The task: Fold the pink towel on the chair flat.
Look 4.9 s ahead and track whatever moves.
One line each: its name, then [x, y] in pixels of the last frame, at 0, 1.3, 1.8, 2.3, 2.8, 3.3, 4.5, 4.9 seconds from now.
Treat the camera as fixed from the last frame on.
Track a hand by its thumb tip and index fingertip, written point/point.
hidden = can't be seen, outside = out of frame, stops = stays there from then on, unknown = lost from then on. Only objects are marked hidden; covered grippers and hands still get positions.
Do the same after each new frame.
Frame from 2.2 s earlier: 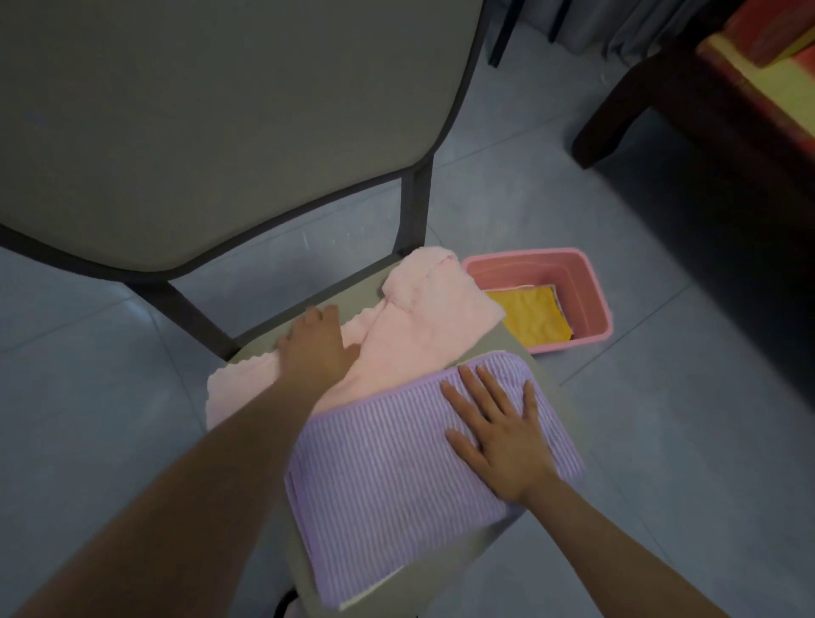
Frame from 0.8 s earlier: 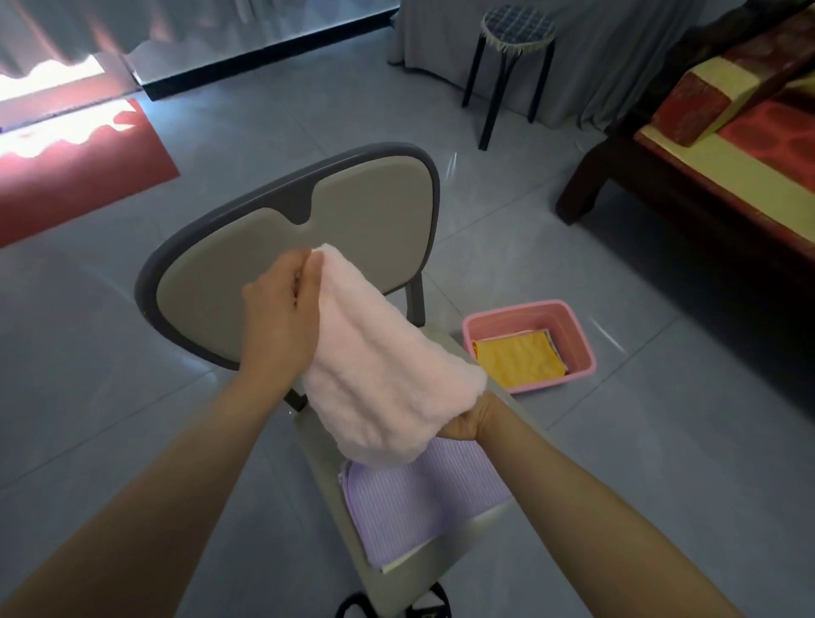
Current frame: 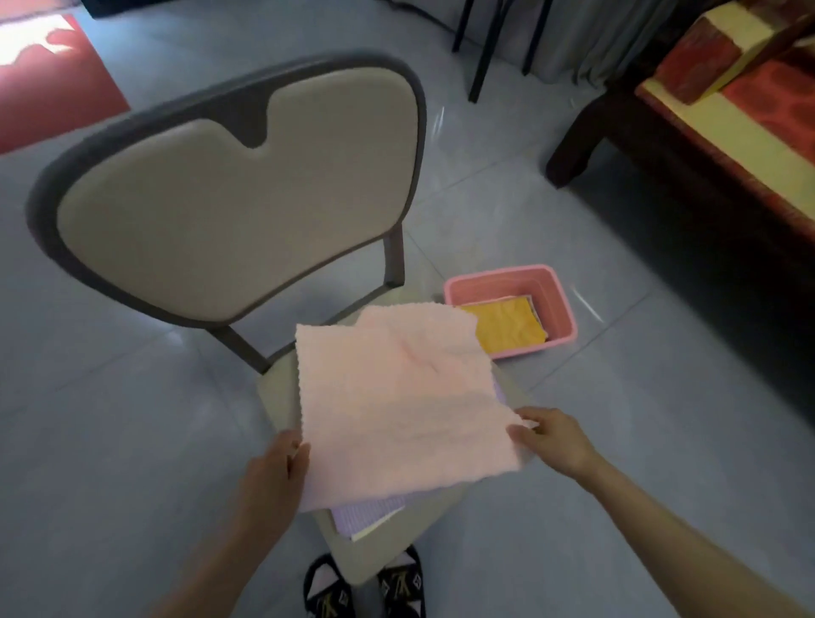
pink towel: [401, 408] [401, 395] [414, 407] [412, 391] [419, 371] [410, 392] [398, 423] [384, 404]
left hand: [299, 446]/[297, 447] [350, 349]/[344, 347] [374, 339]/[373, 305] [365, 327]/[356, 309] [344, 320]/[355, 283] [332, 363]/[298, 358] [326, 463]/[332, 436] [302, 389]/[295, 378]
right hand: [511, 428]/[509, 427] [477, 316]/[470, 317] [446, 323]/[465, 302] [480, 304]/[489, 298] [556, 285]/[533, 285] [549, 363]/[537, 350] [500, 445]/[499, 441] [458, 350]/[461, 354]

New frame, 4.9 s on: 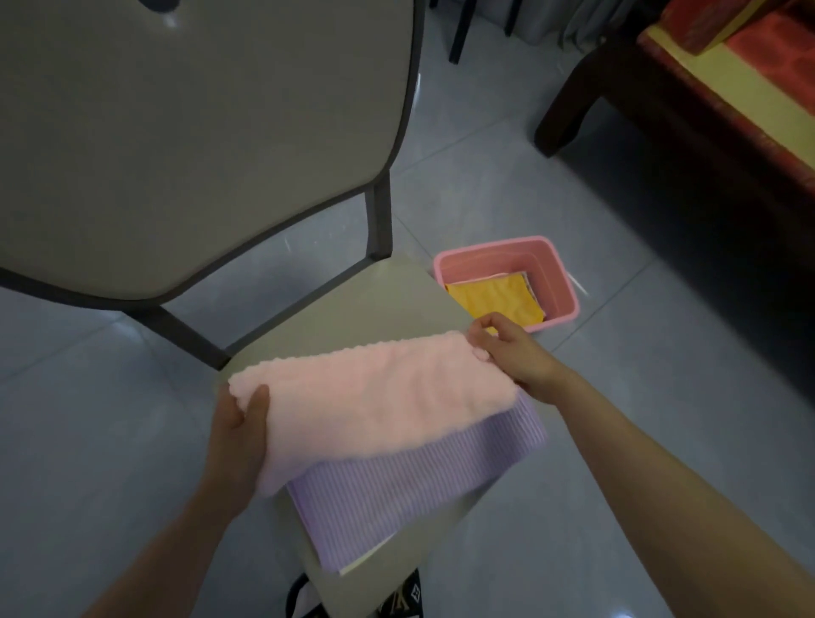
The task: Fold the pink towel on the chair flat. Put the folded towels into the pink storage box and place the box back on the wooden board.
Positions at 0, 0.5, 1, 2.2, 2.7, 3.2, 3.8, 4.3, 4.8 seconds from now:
pink towel: [376, 401] [368, 301] [418, 400] [418, 424] [418, 463] [395, 460] [457, 410] [621, 342] [603, 277]
purple striped towel: [407, 478] [407, 478] [407, 478] [407, 478] [407, 478] [369, 405] [611, 503] [798, 389] [708, 293]
left hand: [267, 388]/[258, 373] [221, 271]/[222, 250] [269, 389]/[272, 368] [354, 396]/[331, 385] [321, 456]/[300, 467] [346, 465]/[308, 471] [340, 398]/[344, 395] [542, 335]/[518, 345] [542, 263]/[529, 275]
right hand: [467, 329]/[470, 335] [497, 231]/[487, 227] [545, 330]/[521, 345] [495, 391]/[512, 384] [520, 376]/[517, 370] [457, 404]/[492, 374] [549, 329]/[545, 332] [684, 281]/[662, 293] [649, 235]/[637, 249]

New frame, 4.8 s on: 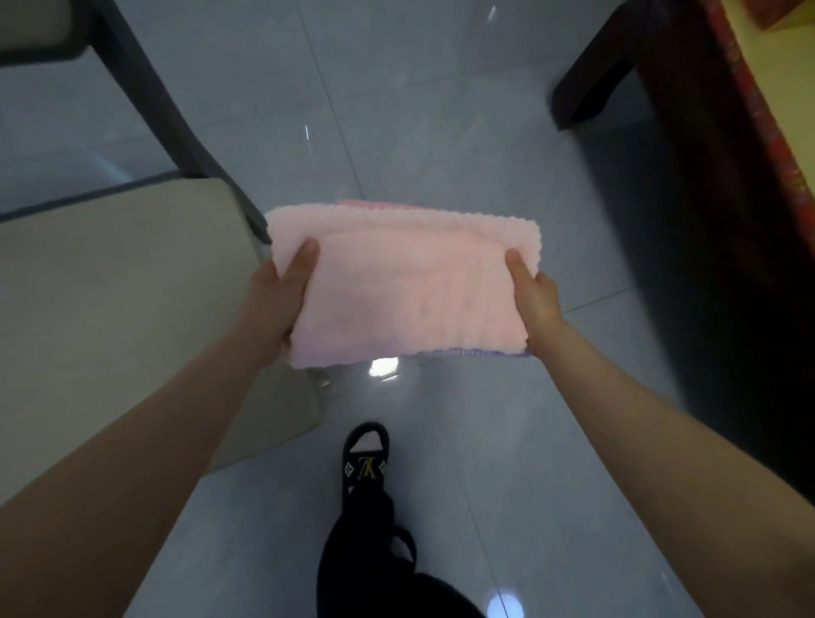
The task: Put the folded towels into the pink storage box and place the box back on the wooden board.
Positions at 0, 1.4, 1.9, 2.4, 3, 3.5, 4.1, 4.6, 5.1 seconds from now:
pink towel: [407, 284] [407, 265] [405, 269] [407, 259] [414, 249] [620, 124] outside hidden outside
purple striped towel: [458, 353] [450, 233] [457, 240] [466, 273] [475, 269] [735, 201] outside outside outside
pink storage box: [382, 204] [382, 204] [382, 204] [440, 188] [441, 189] hidden hidden hidden hidden
left hand: [310, 240]/[317, 252] [370, 248]/[349, 250] [364, 257]/[347, 248] [347, 231]/[335, 233] [330, 223]/[331, 239] [458, 12]/[449, 54] outside unknown
right hand: [511, 252]/[506, 265] [453, 256]/[461, 261] [449, 259]/[462, 257] [480, 241]/[484, 243] [493, 241]/[491, 255] [813, 126]/[781, 164] unknown

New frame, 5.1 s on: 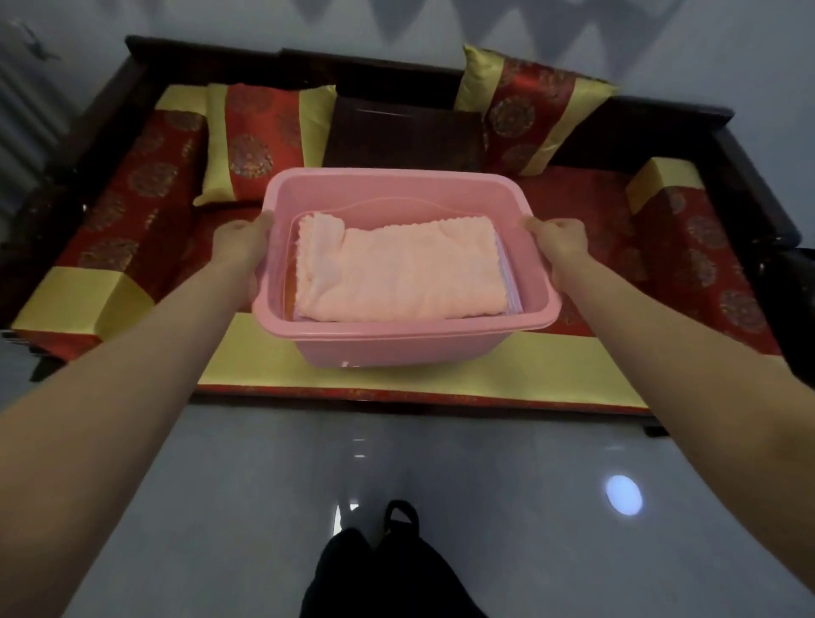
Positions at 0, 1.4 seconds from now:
pink towel: [401, 270] [410, 142]
purple striped towel: [509, 280] [484, 174]
pink storage box: [405, 265] [413, 138]
left hand: [277, 212]/[277, 222] [332, 100]/[333, 112]
right hand: [525, 218]/[533, 233] [496, 125]/[500, 133]

